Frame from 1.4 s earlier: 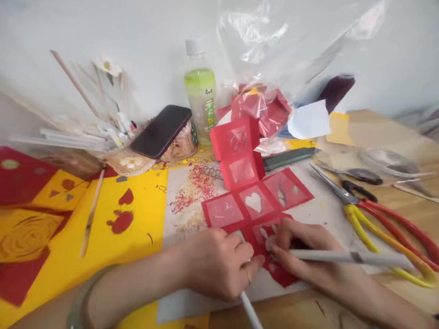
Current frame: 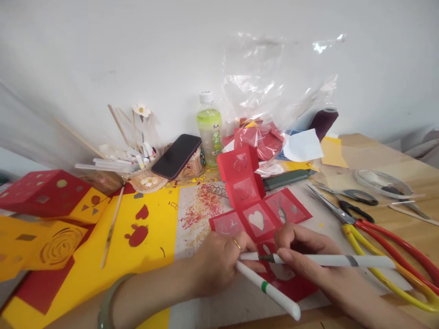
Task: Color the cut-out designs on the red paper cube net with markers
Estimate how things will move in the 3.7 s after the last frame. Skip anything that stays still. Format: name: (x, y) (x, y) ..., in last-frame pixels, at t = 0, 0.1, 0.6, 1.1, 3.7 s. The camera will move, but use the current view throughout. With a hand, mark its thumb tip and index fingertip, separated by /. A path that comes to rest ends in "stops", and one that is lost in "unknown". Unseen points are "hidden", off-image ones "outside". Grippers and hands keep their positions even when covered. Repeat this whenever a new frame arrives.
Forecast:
white marker with gray band: (328, 260) (330, 264) (306, 255) (224, 143) hidden
white marker with green band: (265, 287) (267, 293) (253, 288) (202, 204) hidden
left hand: (265, 260)/(251, 257) (266, 264)/(251, 260) (247, 257)/(242, 263) (211, 197)/(221, 200) (240, 229)/(235, 234)
right hand: (272, 244)/(288, 261) (269, 248)/(286, 267) (241, 230)/(248, 260) (221, 111)/(231, 137) (119, 148)/(121, 150)

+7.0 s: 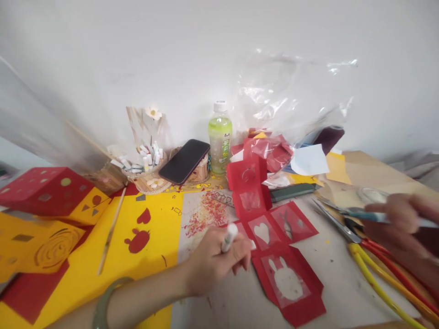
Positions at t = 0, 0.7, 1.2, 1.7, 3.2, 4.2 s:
white marker with green band: (228, 240) (239, 295) outside outside outside outside
white marker with tan band: (364, 245) (354, 322) (351, 322) (356, 319) (370, 325) outside
white marker cap: (251, 245) (269, 328) (268, 326) stops
left hand: (253, 244)/(248, 274) outside/(272, 306) outside/(270, 305) stops

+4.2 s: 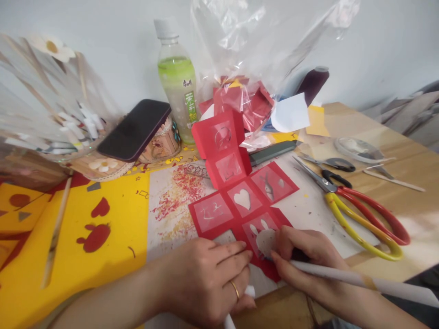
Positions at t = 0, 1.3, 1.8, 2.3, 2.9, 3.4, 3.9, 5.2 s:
white marker with tan band: (348, 278) (337, 268) (334, 265) (361, 244) (366, 253) (360, 252) (358, 250) (367, 257)
right hand: (269, 254)/(293, 271) (267, 249)/(290, 264) (264, 247)/(285, 263) (282, 223)/(302, 240) (290, 230)/(311, 246) (291, 233)/(309, 247) (290, 230)/(309, 245) (293, 237)/(312, 250)

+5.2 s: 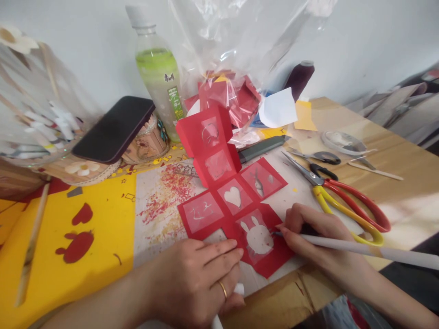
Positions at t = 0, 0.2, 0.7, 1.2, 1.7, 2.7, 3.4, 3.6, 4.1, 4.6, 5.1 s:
white marker with tan band: (351, 247) (351, 247) (360, 255) (357, 257) (357, 256) (354, 246) (353, 254) (359, 246) (349, 250) (359, 246) (356, 251)
right hand: (282, 231)/(300, 243) (282, 229)/(301, 243) (286, 231)/(309, 248) (285, 235)/(305, 250) (285, 234)/(307, 249) (284, 229)/(302, 241) (284, 231)/(304, 245) (286, 225)/(306, 241) (280, 227)/(299, 240) (284, 223)/(304, 238) (285, 232)/(307, 245)

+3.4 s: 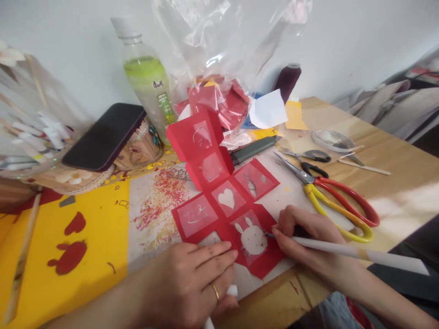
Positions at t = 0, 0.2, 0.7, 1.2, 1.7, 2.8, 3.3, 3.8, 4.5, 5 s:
white marker with tan band: (340, 249) (345, 241) (336, 245) (345, 241) (342, 246) (328, 276) (327, 277) (321, 272) (342, 256) (350, 295)
white marker cap: (233, 291) (232, 291) (232, 290) (232, 290) (232, 290) (232, 290) (231, 289) (231, 289) (232, 277) (225, 272)
left hand: (237, 292)/(237, 271) (237, 292)/(237, 271) (238, 291)/(237, 269) (238, 292)/(238, 271) (237, 293)/(237, 271) (237, 290)/(237, 268) (237, 291)/(237, 268) (237, 291)/(237, 269) (241, 294)/(235, 263) (235, 292)/(226, 257)
right hand: (275, 230)/(294, 243) (277, 225)/(296, 239) (272, 226)/(289, 238) (275, 222)/(294, 237) (276, 231)/(297, 243) (257, 252)/(277, 271) (256, 251)/(278, 269) (253, 253)/(272, 266) (271, 251)/(286, 259) (277, 274)/(279, 292)

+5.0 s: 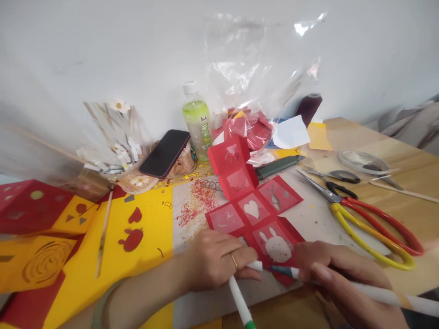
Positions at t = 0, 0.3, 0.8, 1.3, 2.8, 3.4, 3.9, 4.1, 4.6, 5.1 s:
white marker with green band: (241, 304) (240, 303) (243, 290) (257, 256) (305, 241) (341, 263) (334, 285) (334, 285) (345, 285) (338, 294)
white marker with tan band: (364, 291) (343, 299) (310, 252) (258, 203) (227, 292) (235, 310) (235, 309) stops
left hand: (265, 279)/(255, 257) (263, 280)/(251, 261) (247, 255)/(248, 249) (242, 242)/(238, 234) (247, 255)/(237, 244) (260, 289)/(257, 268) (259, 289)/(257, 268) (259, 289)/(256, 269) (259, 288)/(256, 268) (259, 286)/(255, 268)
right hand: (299, 266)/(303, 290) (275, 268)/(287, 293) (252, 238)/(259, 255) (234, 264)/(226, 259) (285, 222)/(268, 213) (280, 246)/(293, 254) (275, 260)/(295, 274) (275, 257)/(294, 273) (281, 254)/(302, 273) (278, 263)/(299, 280)

